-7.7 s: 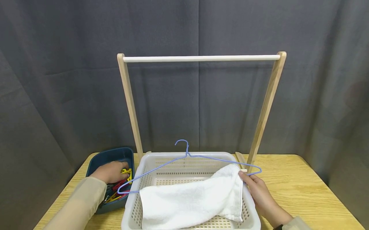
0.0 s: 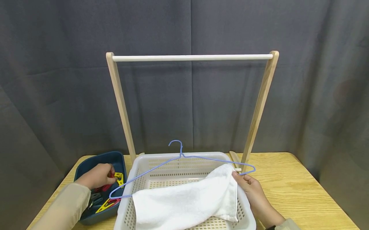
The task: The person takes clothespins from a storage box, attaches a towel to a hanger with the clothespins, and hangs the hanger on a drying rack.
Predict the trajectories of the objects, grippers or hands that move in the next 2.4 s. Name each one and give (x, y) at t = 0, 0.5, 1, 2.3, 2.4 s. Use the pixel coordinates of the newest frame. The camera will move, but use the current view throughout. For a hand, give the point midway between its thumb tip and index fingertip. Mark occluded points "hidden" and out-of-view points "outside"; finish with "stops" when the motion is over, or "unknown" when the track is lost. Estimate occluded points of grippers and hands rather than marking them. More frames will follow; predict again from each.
red clothespin: (111, 174) (110, 173) (111, 172) (120, 166) (122, 166)
left hand: (120, 175) (119, 174) (121, 173) (130, 166) (131, 166)
right hand: (231, 173) (240, 169) (246, 161) (220, 152) (219, 151)

